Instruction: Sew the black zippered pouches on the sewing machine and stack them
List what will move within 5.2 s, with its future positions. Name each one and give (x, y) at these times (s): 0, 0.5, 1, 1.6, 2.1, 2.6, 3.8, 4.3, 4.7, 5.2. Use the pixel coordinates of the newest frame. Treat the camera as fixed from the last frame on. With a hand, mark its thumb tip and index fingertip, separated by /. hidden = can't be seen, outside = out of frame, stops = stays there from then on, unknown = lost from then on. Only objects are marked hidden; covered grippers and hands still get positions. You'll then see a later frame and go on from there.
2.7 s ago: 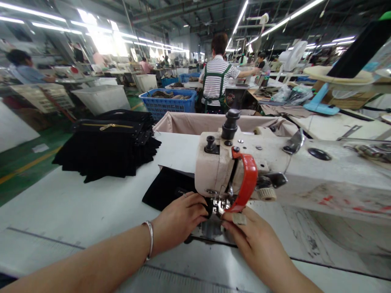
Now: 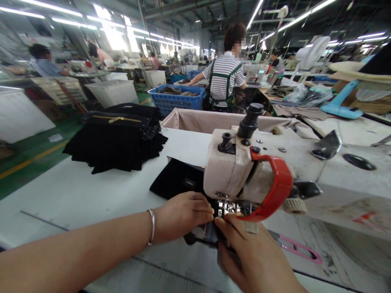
black zippered pouch: (182, 187) (184, 178) (183, 180) (173, 237) (177, 256) (187, 262) (191, 248) (189, 239) (190, 229) (191, 228)
left hand: (210, 221)/(215, 221) (210, 198)/(212, 204) (212, 200)/(212, 206) (209, 220)/(218, 216) (202, 215)/(211, 217) (212, 228)/(221, 222) outside/(224, 270) outside/(222, 273) (200, 292)/(214, 276) outside
right hand: (229, 243)/(215, 221) (227, 231)/(217, 214) (225, 232)/(218, 214) (224, 238)/(214, 225) (221, 244)/(211, 223) (227, 246)/(216, 227) outside unknown

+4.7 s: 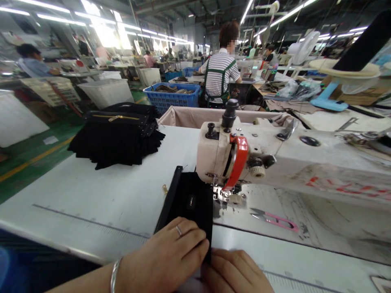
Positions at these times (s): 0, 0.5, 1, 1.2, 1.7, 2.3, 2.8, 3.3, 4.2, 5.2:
black zippered pouch: (188, 212) (188, 210) (189, 198) (190, 192) (193, 176) (193, 164) (173, 187) (172, 188) (181, 230) (177, 212)
left hand: (198, 259)/(209, 247) (206, 258)/(213, 264) (204, 244)/(211, 249) (202, 232)/(209, 237) (204, 209)/(211, 213) (206, 188)/(207, 195) (206, 207)/(210, 201) (192, 202)/(211, 198) (206, 223)/(215, 208) (207, 249)/(217, 228)

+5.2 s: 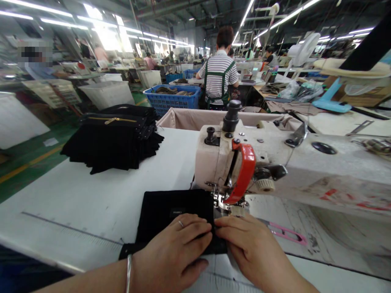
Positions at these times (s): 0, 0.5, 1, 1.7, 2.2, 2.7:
black zippered pouch: (175, 221) (177, 207) (180, 189) (183, 180) (180, 187) (180, 181)
left hand: (207, 264)/(218, 240) (205, 240)/(213, 224) (207, 217)/(213, 206) (202, 210)/(207, 209) (208, 211)/(211, 215) (210, 201)/(209, 207)
right hand: (230, 235)/(215, 239) (229, 230)/(211, 217) (229, 226)/(213, 205) (231, 209)/(233, 217) (222, 218)/(215, 213) (223, 210)/(216, 206)

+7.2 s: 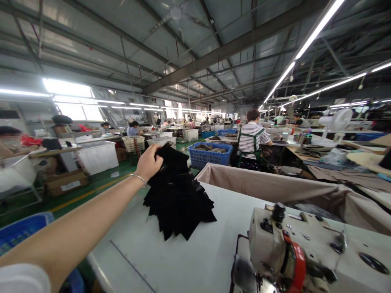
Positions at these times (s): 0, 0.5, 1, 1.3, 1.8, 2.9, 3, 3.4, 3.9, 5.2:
black zippered pouch: (170, 163) outside outside outside outside outside (214, 280) (221, 281) (220, 284) (222, 281)
left hand: (164, 158)/(166, 150) (205, 279)/(214, 253) outside outside outside (236, 286)/(236, 288) unknown

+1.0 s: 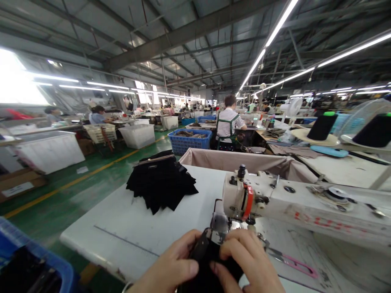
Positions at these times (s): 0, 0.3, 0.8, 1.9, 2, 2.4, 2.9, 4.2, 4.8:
black zippered pouch: (208, 269) (209, 273) (212, 274) (192, 247) (198, 232) (203, 231) (202, 233) (204, 230) (206, 221)
left hand: (211, 266)/(216, 251) (209, 258)/(212, 245) (207, 251)/(206, 241) (215, 231)/(214, 232) unknown

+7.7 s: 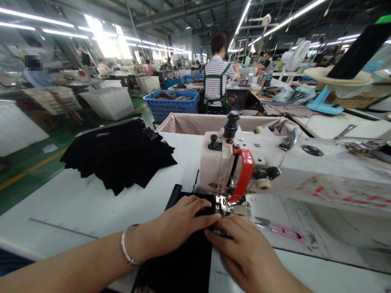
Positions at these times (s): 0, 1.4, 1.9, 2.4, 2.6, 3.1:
black zippered pouch: (180, 248) (186, 240) (188, 231) (188, 234) (187, 233) (187, 231)
left hand: (198, 221)/(219, 216) (210, 233)/(219, 221) (195, 278)/(207, 274) (202, 291)/outside (201, 285)/(211, 288) outside
right hand: (226, 249)/(207, 237) (222, 252)/(211, 249) outside outside outside outside

